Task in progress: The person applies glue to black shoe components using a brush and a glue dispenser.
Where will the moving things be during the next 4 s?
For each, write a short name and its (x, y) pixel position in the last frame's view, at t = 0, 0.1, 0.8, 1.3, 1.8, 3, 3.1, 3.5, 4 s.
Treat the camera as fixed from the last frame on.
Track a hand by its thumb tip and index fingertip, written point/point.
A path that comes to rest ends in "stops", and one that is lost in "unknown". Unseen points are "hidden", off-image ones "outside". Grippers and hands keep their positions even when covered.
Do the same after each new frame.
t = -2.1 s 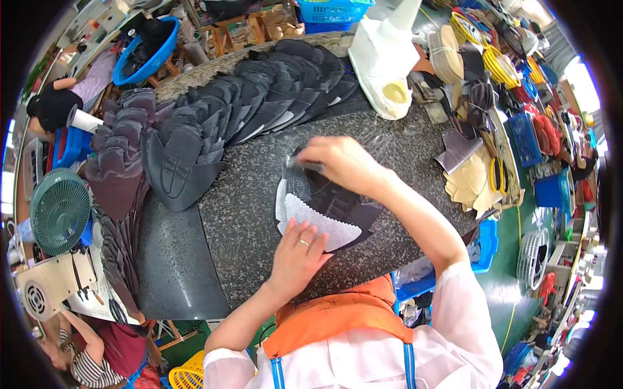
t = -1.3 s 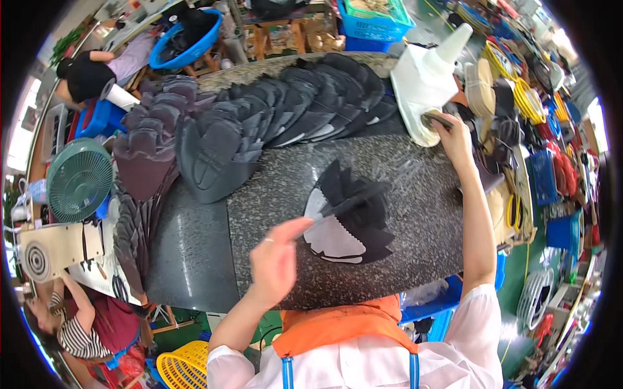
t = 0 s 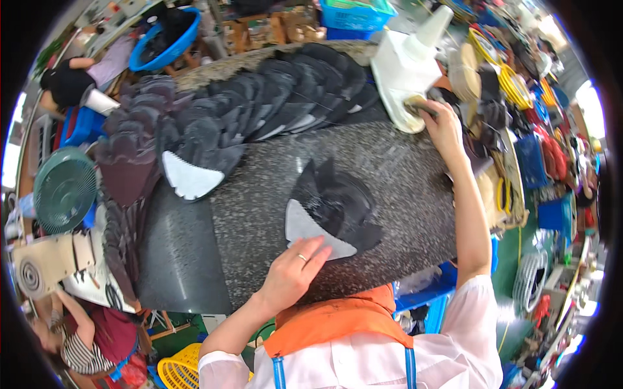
dark glue brush: (419, 106) (418, 106) (330, 201) (428, 129) (397, 159) (338, 179) (382, 143) (433, 112) (425, 100)
black shoe upper with white toe lining: (326, 216) (320, 213) (192, 168) (192, 168) hidden hidden hidden hidden hidden
black shoe upper with white toe lining: hidden hidden (327, 216) (320, 208) (193, 167) stops
black shoe upper with white toe lining: hidden hidden hidden hidden (322, 214) (333, 215) (331, 210) (329, 223) (320, 248)
left hand: (311, 266)/(322, 248) (291, 261)/(300, 242) (318, 261)/(320, 242) (304, 253)/(315, 236) (265, 245)/(266, 217) (298, 252)/(310, 237) (289, 239)/(300, 224) (307, 291)/(313, 272) (343, 298)/(344, 286)
right hand: (422, 114)/(420, 104) (419, 112)/(417, 103) (350, 200)/(335, 194) (422, 138)/(426, 121) (392, 168)/(387, 155) (349, 187)/(344, 172) (386, 157)/(384, 142) (431, 122)/(429, 113) (425, 117)/(441, 119)

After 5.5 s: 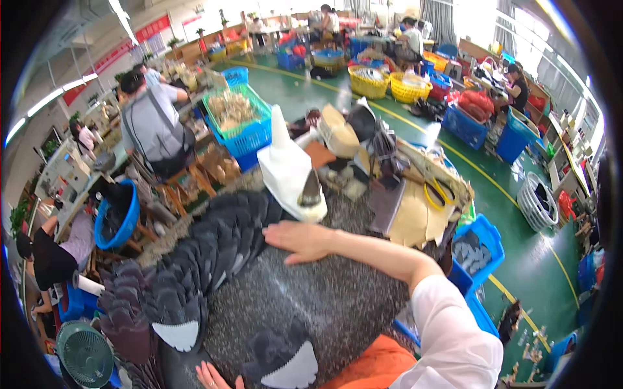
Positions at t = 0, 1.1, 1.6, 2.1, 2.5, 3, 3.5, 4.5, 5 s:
black shoe upper with white toe lining: (282, 358) (282, 358) (282, 358) (282, 358) (282, 358) (282, 358) (276, 355) (215, 385) (215, 385)
left hand: (238, 376)/(208, 363) (237, 375)/(214, 362) (234, 377)/(205, 365) (230, 374)/(201, 364) (231, 372)/(201, 361) (231, 373)/(202, 364) (309, 379)/(297, 366) (266, 388)/(250, 379) (271, 385)/(253, 376)
right hand: (289, 268)/(270, 242) (335, 324)/(311, 289) (308, 321)/(291, 283) (294, 314)/(283, 276) (265, 284)/(261, 248) (296, 327)/(278, 293) (265, 316)/(256, 279) (255, 286)/(256, 247) (252, 296)/(247, 259)

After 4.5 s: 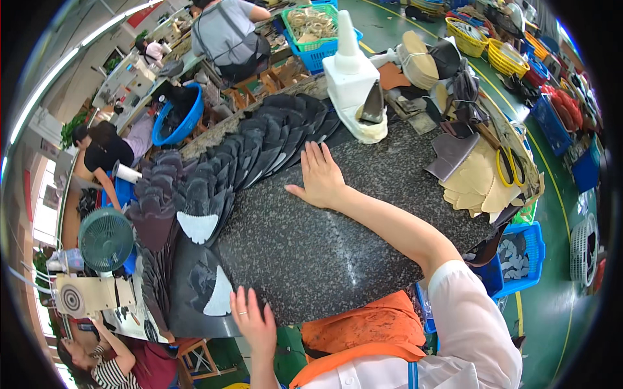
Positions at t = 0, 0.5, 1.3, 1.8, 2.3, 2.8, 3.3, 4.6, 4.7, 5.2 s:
left hand: (260, 308)/(249, 293) (265, 306)/(252, 291) (401, 321)/(420, 290) (308, 202)/(291, 176) (299, 206)/(281, 182) (297, 201)/(277, 180) (369, 250)/(358, 214) (495, 296)/(506, 250) (484, 319)/(499, 273) (480, 283)/(484, 231)
right hand: (288, 198)/(302, 159) (281, 208)/(288, 170) (326, 224)/(320, 186) (350, 267)/(347, 220) (384, 304)/(386, 257) (366, 349)/(351, 315) (374, 355)/(354, 333) (502, 328)/(526, 269) (529, 335)/(558, 269) (488, 311)/(494, 260)

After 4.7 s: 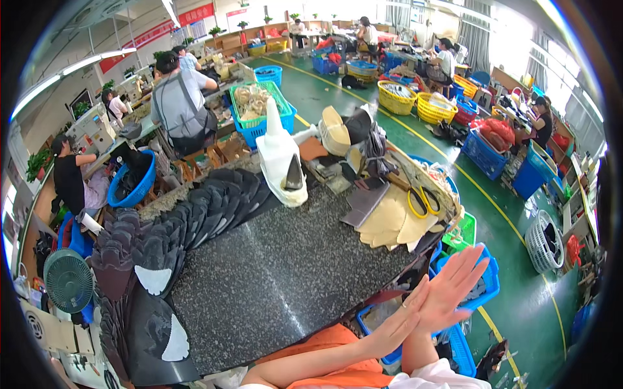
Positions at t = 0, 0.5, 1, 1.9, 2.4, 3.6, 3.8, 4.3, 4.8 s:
left hand: (418, 319)/(421, 281) (399, 288)/(395, 251) (384, 278)/(376, 248) (350, 298)/(350, 283) (396, 282)/(398, 252) (366, 299)/(376, 267) (379, 307)/(384, 274) (385, 314)/(387, 289) (378, 275)/(371, 253)
right hand: (467, 314)/(480, 258) (419, 310)/(413, 272) (405, 326)/(392, 284) (418, 272)/(391, 240) (389, 319)/(408, 262) (386, 289)/(404, 250) (388, 283)/(402, 249) (440, 242)/(456, 220) (375, 299)/(379, 266)

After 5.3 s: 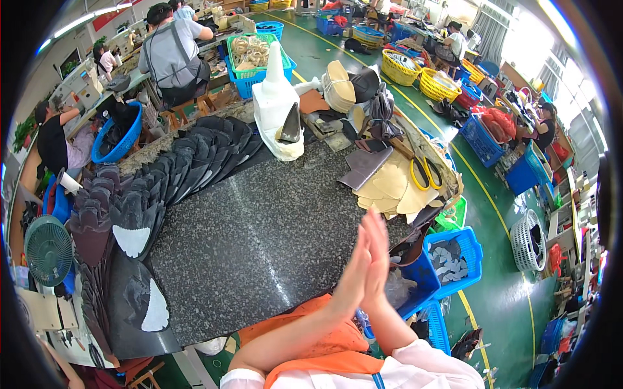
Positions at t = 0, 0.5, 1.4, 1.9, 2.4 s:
left hand: (356, 245)/(358, 222) (367, 286)/(372, 267) (359, 320)/(344, 284) (170, 324)/(169, 329) (161, 332)/(152, 312)
right hand: (365, 255)/(366, 220) (429, 230)/(451, 206) (327, 243)/(316, 264) (364, 201)/(362, 199) (358, 195)/(356, 189)

